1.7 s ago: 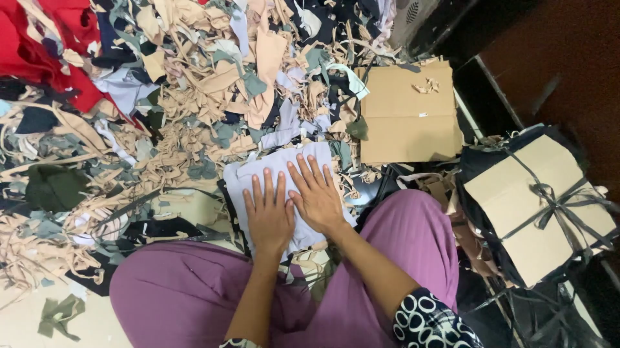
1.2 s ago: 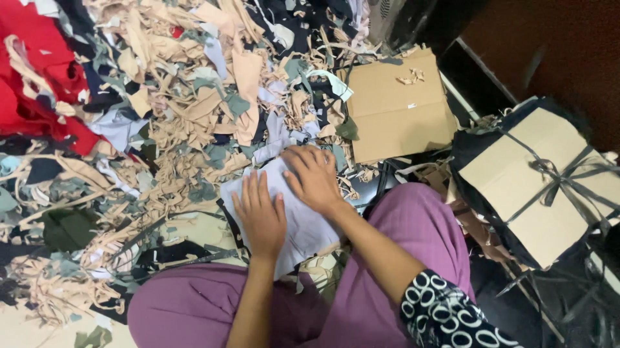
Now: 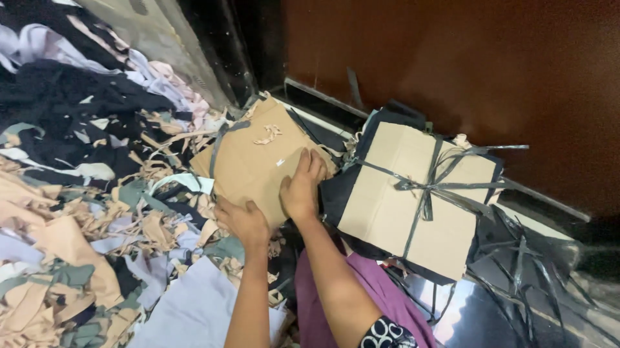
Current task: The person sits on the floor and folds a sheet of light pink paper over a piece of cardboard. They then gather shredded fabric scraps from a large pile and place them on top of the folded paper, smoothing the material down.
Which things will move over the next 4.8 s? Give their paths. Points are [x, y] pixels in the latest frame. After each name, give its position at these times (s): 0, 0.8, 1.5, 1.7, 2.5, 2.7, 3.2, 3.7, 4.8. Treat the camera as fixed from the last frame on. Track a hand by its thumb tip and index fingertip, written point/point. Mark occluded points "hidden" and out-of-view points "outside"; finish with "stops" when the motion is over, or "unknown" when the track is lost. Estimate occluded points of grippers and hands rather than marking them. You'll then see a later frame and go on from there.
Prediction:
brown cardboard sheet: [263, 162] [258, 129] [191, 331] [208, 339] [195, 344] stops
light pink fabric piece with a tail: [79, 251] [79, 251] [79, 251] [79, 251] [79, 251] [79, 251] [79, 251] [80, 250] outside
left hand: [247, 203]/[220, 196] [237, 189]/[219, 186] outside outside [193, 332]/[163, 320] [194, 331]/[164, 315] [189, 331]/[159, 319] outside/[142, 337] outside
right hand: [287, 179]/[304, 151] [291, 161]/[283, 134] [238, 292]/[231, 265] [251, 299]/[246, 277] [187, 332]/[167, 309] [188, 326]/[168, 305] [183, 326]/[164, 302] [113, 278]/[116, 276] outside

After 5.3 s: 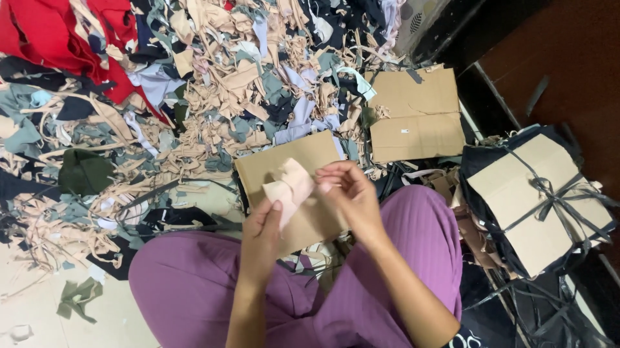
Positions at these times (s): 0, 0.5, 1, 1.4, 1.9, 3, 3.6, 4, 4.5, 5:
light pink fabric piece with a tail: [290, 189] [301, 199] [300, 218] [281, 194] [278, 191] [270, 186] [271, 186] [272, 193] stops
left hand: [277, 201]/[288, 187] [265, 203]/[280, 197] [270, 234]/[266, 236] [245, 173]/[242, 170] [241, 167]/[232, 159] [240, 163]/[236, 160] [240, 163]/[235, 159] [246, 164]/[234, 158] stops
right hand: [319, 185]/[325, 169] [352, 168]/[347, 166] [339, 199]/[332, 182] [295, 154]/[295, 148] [293, 151]/[294, 144] [264, 250]/[262, 246] [264, 251]/[258, 244] [291, 171]/[290, 168] [290, 153]/[291, 145] [293, 150]/[293, 144]

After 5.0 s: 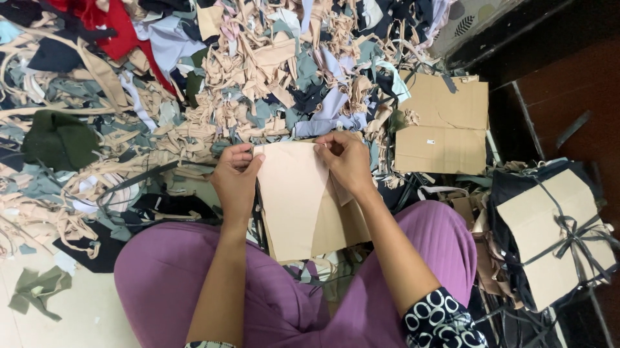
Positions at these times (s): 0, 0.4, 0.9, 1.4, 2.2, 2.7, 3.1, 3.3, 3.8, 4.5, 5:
small beige fabric scrap: hidden hidden hidden hidden hidden outside [328, 5] [326, 4] [368, 16] hidden hidden
bunch of beige fabric strips: hidden hidden hidden hidden hidden hidden hidden hidden hidden [275, 59] [328, 51]
left hand: [262, 157]/[248, 148] [258, 156]/[244, 150] [254, 197]/[245, 191] [263, 198]/[253, 194] [254, 191]/[250, 189] [235, 175]/[239, 177] [234, 171]/[237, 172] stops
right hand: [319, 148]/[319, 141] [322, 152]/[325, 137] [294, 260]/[294, 254] [287, 258]/[291, 257] [297, 232]/[296, 227] [335, 21]/[332, 4] [314, 19]/[318, 26] [310, 11]/[322, 25] [361, 38]/[360, 36] [263, 103]/[265, 52] [326, 63]/[327, 56]

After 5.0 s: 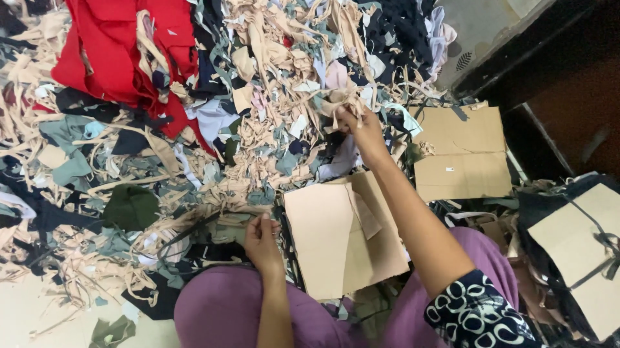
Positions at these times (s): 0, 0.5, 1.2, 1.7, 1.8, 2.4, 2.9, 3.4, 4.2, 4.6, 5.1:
bunch of beige fabric strips: [339, 102] [356, 114] [370, 108] [347, 128] [330, 128] [325, 154] [318, 147] [301, 159] hidden hidden hidden
clump of shredded beige and grey scraps: hidden hidden hidden hidden hidden hidden hidden [273, 131] [271, 141] [319, 115] [314, 128]
left hand: [266, 215]/[268, 217] [265, 215]/[267, 216] [264, 216]/[268, 216] [343, 152]/[329, 134] [328, 153]/[325, 142] [324, 164]/[320, 150] [330, 157]/[329, 152] [292, 151]/[278, 135] [265, 183]/[242, 162] [254, 178]/[236, 159] [218, 188]/[218, 171]
right hand: [339, 113]/[339, 106] [353, 113]/[361, 103] [379, 104]/[384, 95] [349, 130]/[358, 113] [358, 122]/[364, 98] [343, 167]/[341, 163] [337, 163]/[330, 153] [314, 170]/[305, 168] [283, 129]/[268, 118] [317, 114]/[320, 92] [317, 133]/[314, 133]

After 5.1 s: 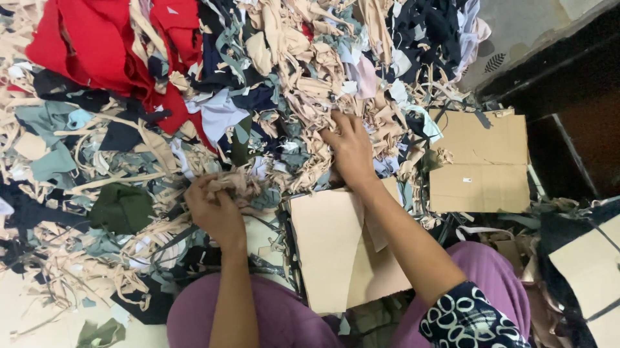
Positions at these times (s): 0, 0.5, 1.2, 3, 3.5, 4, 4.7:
clump of shredded beige and grey scraps: [325, 130] [323, 93] [320, 95] hidden hidden hidden hidden
lavender fabric scrap: [219, 113] [219, 113] [237, 149] hidden hidden hidden [251, 74]
handful of mixed fabric scraps: hidden hidden hidden outside outside outside [293, 26]
left hand: [215, 192]/[216, 175] [257, 173]/[259, 141] [264, 164]/[260, 149] unknown
right hand: [327, 135]/[323, 135] [314, 127]/[308, 119] [327, 140]/[313, 136] outside outside outside [297, 92]/[297, 27]

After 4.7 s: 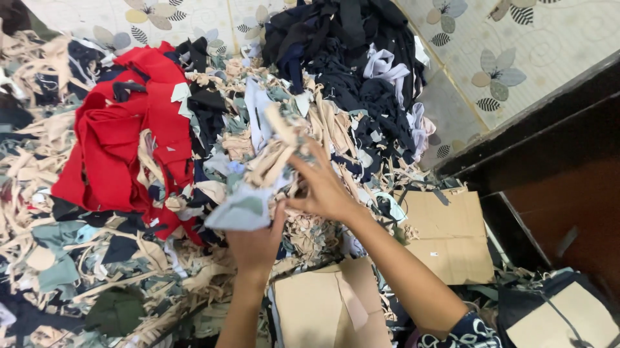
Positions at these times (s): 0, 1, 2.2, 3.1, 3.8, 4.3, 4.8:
lavender fabric scrap: [239, 210] [154, 242] hidden [195, 298] stops
handful of mixed fabric scraps: [274, 155] [339, 165] hidden hidden hidden hidden hidden
light pink fabric piece: hidden [217, 196] [245, 280] outside [353, 319] [358, 309] [360, 307]
crumpled pink fabric scrap: hidden [236, 216] [251, 293] [255, 278] stops
left hand: [284, 198]/[266, 190] [199, 207]/[182, 195] [235, 271]/[236, 261] [302, 344]/outside [340, 265]/[341, 262] [357, 254]/[361, 251] [352, 253]/[354, 251]
right hand: [279, 202]/[277, 156] [350, 174]/[354, 162] [267, 300]/[266, 272] outside outside outside outside/[388, 344]

